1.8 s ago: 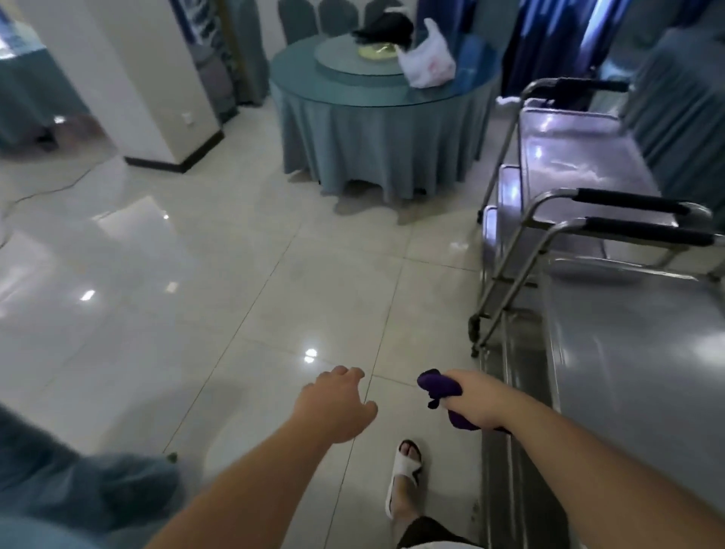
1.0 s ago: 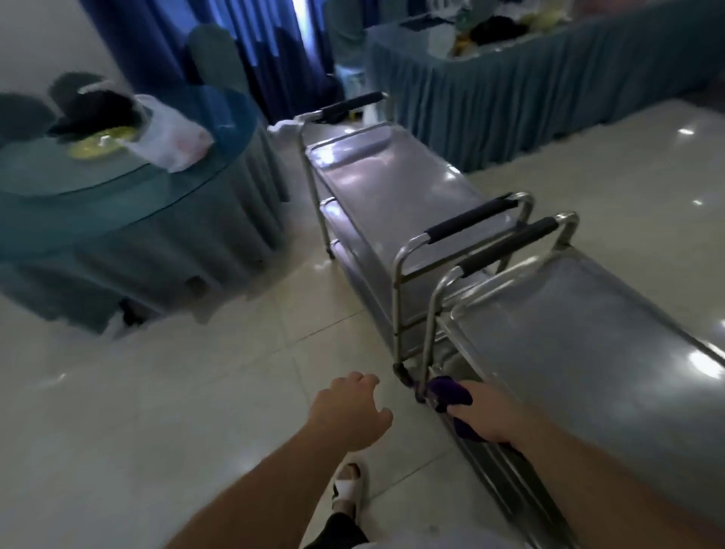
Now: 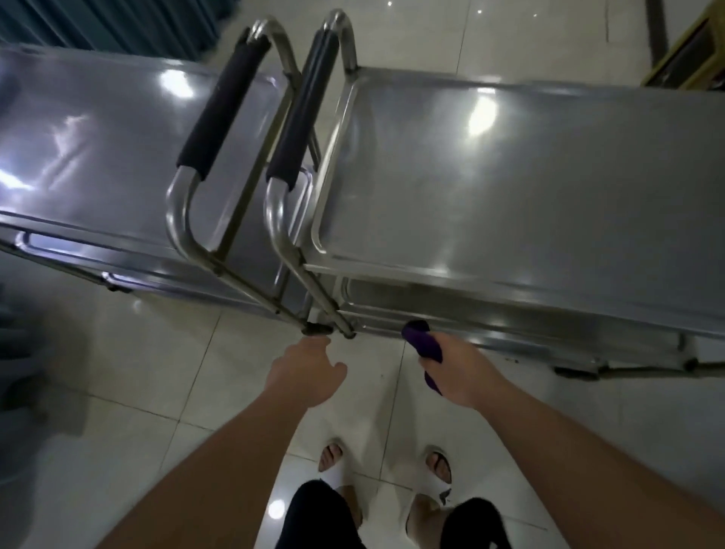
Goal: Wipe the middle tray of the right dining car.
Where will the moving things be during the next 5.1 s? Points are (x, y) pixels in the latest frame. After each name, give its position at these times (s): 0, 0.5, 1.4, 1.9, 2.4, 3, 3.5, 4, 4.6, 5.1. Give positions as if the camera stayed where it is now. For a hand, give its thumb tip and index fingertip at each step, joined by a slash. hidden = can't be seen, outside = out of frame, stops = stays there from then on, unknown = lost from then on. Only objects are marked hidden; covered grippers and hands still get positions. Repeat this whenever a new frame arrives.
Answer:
purple cleaning cloth: (424, 345) (362, 271) (420, 260) (462, 240) (368, 285) (361, 206) (348, 237) (356, 268) (407, 308) (506, 323)
left hand: (342, 360)/(329, 334) (333, 286)/(324, 279) (326, 278)/(326, 292) (328, 282)/(327, 298) (329, 283)/(328, 298) (330, 284)/(325, 299) (331, 284)/(325, 300) (331, 284)/(329, 297) (336, 315)/(317, 306) (452, 340)/(455, 318)
right hand: (420, 355)/(416, 345) (358, 282)/(362, 271) (402, 259)/(412, 251) (454, 244)/(461, 239) (370, 294)/(361, 277) (351, 213)/(353, 205) (350, 245)/(343, 232) (341, 279)/(339, 265) (399, 322)/(399, 301) (500, 334)/(503, 317)

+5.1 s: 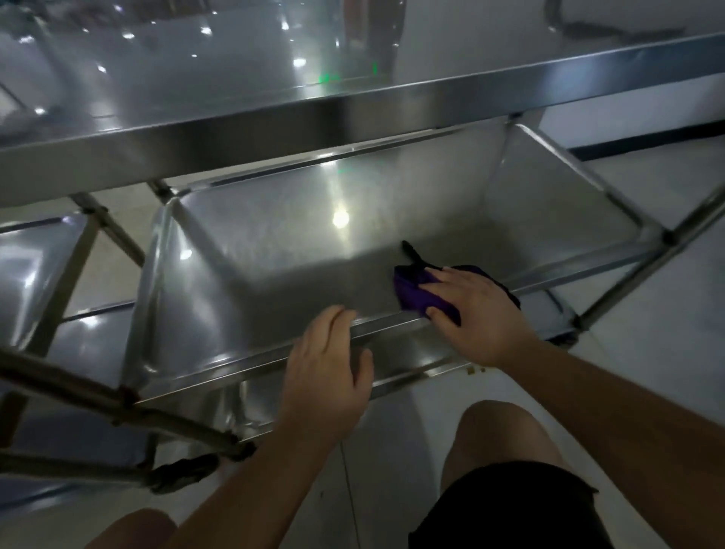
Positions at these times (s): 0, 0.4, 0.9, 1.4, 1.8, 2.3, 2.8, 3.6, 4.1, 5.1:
purple cleaning cloth: (428, 290) (534, 260) (616, 231) (562, 181) (570, 184) (481, 225) (515, 235) (542, 213) (465, 218) (325, 286)
left hand: (362, 352)/(351, 315) (484, 342)/(469, 285) (518, 338)/(503, 276) (515, 353)/(500, 283) (523, 333)/(502, 283) (522, 329)/(508, 274) (523, 327)/(505, 273) (284, 298)/(264, 287) (265, 306)/(237, 288) (260, 309)/(236, 286)
right hand: (429, 308)/(422, 286) (536, 279)/(531, 259) (614, 241)/(610, 234) (548, 184)/(544, 183) (564, 186)/(558, 184) (488, 238)/(474, 221) (527, 244)/(513, 225) (525, 222)/(534, 221) (472, 227)/(471, 213) (322, 304)/(320, 278)

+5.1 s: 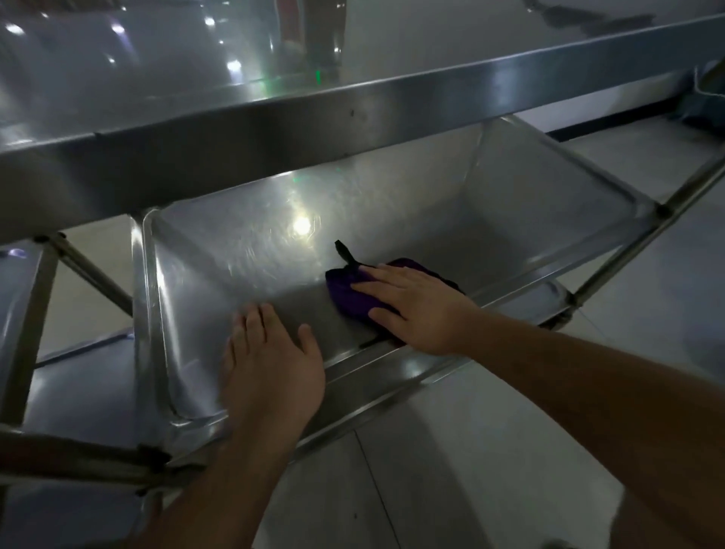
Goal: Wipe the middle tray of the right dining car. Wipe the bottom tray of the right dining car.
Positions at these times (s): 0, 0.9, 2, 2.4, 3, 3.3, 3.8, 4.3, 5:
purple cleaning cloth: (365, 290) (336, 322) (286, 398) (262, 413) (349, 372) (296, 397) (255, 371) (317, 319) (239, 357)
left hand: (299, 324)/(261, 303) (283, 310)/(287, 335) (280, 514)/(271, 495) (243, 447)/(241, 441) (236, 457)/(240, 470) (237, 456)/(242, 466) (236, 456)/(242, 466) (236, 458)/(235, 476) (240, 459)/(236, 475)
right hand: (368, 309)/(353, 282) (338, 346)/(314, 320) (280, 402)/(284, 399) (243, 442)/(232, 422) (340, 387)/(345, 361) (307, 411)/(294, 389) (243, 386)/(245, 365) (300, 333)/(311, 311) (239, 370)/(231, 355)

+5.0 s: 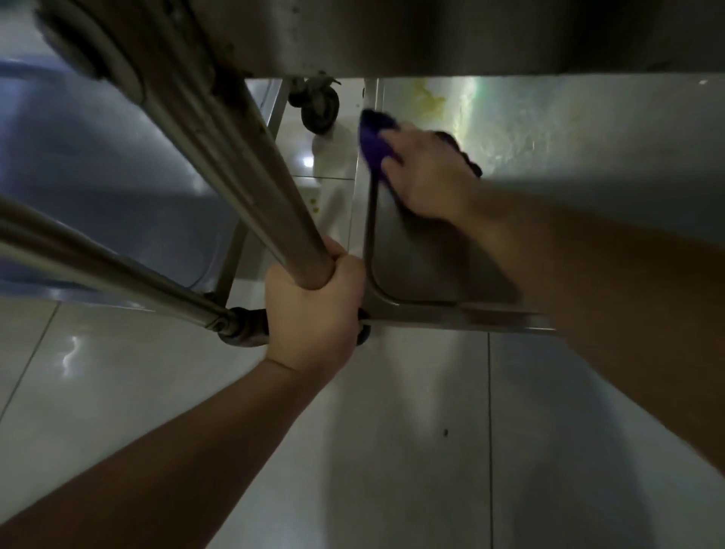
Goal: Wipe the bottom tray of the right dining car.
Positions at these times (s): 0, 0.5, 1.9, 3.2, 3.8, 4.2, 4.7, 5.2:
purple cleaning cloth: (387, 141) (400, 273) outside outside outside outside outside outside
left hand: (348, 265)/(334, 285) (349, 260)/(356, 270) outside outside outside outside (656, 289)/(606, 252) (471, 250)/(431, 235)
right hand: (382, 159)/(377, 137) (396, 303)/(367, 275) outside outside outside outside outside outside

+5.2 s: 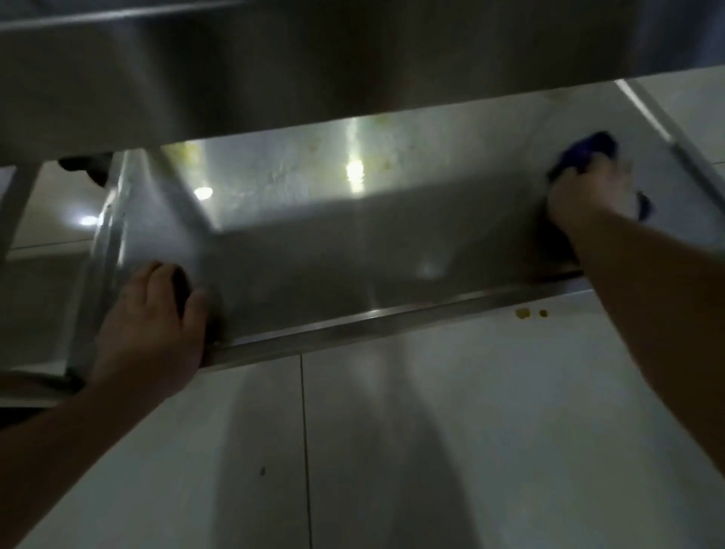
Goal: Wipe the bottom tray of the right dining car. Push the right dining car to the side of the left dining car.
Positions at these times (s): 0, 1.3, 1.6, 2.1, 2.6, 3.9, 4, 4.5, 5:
purple cleaning cloth: (591, 164) (215, 270) (243, 334) outside hidden hidden hidden hidden hidden
left hand: (199, 293)/(176, 284) (132, 264)/(168, 269) (110, 277)/(149, 271) outside unknown
right hand: (570, 171)/(589, 160) (188, 308)/(203, 263) (249, 378)/(243, 332) outside unknown

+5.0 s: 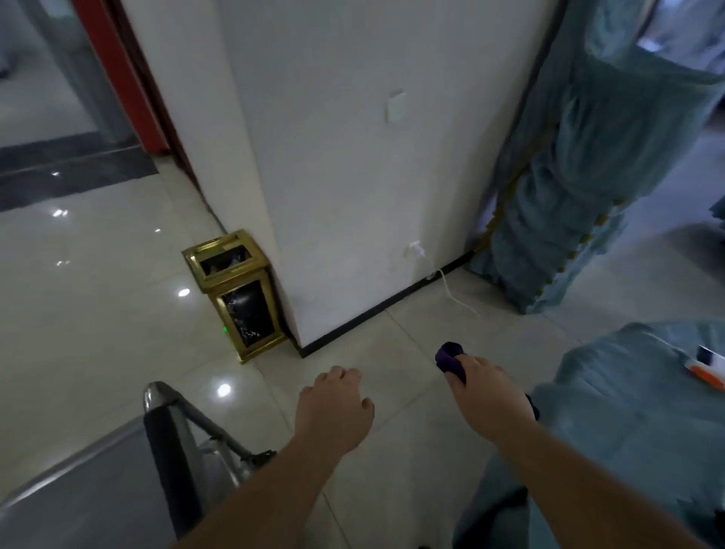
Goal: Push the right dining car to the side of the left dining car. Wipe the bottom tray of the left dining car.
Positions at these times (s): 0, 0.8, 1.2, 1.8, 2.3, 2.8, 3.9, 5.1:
purple cleaning cloth: (452, 361) (269, 258) (179, 232) (11, 273) outside outside (81, 434) (188, 510)
left hand: (368, 392)/(358, 374) (241, 295)/(226, 295) (144, 274)/(131, 277) (8, 314)/outside outside outside (129, 397)/(144, 404) (200, 483)/(209, 497)
right hand: (449, 369)/(457, 370) (269, 264)/(272, 265) (178, 233)/(181, 233) (17, 272)/(27, 271) outside outside (81, 426)/(79, 434) (186, 501)/(189, 516)

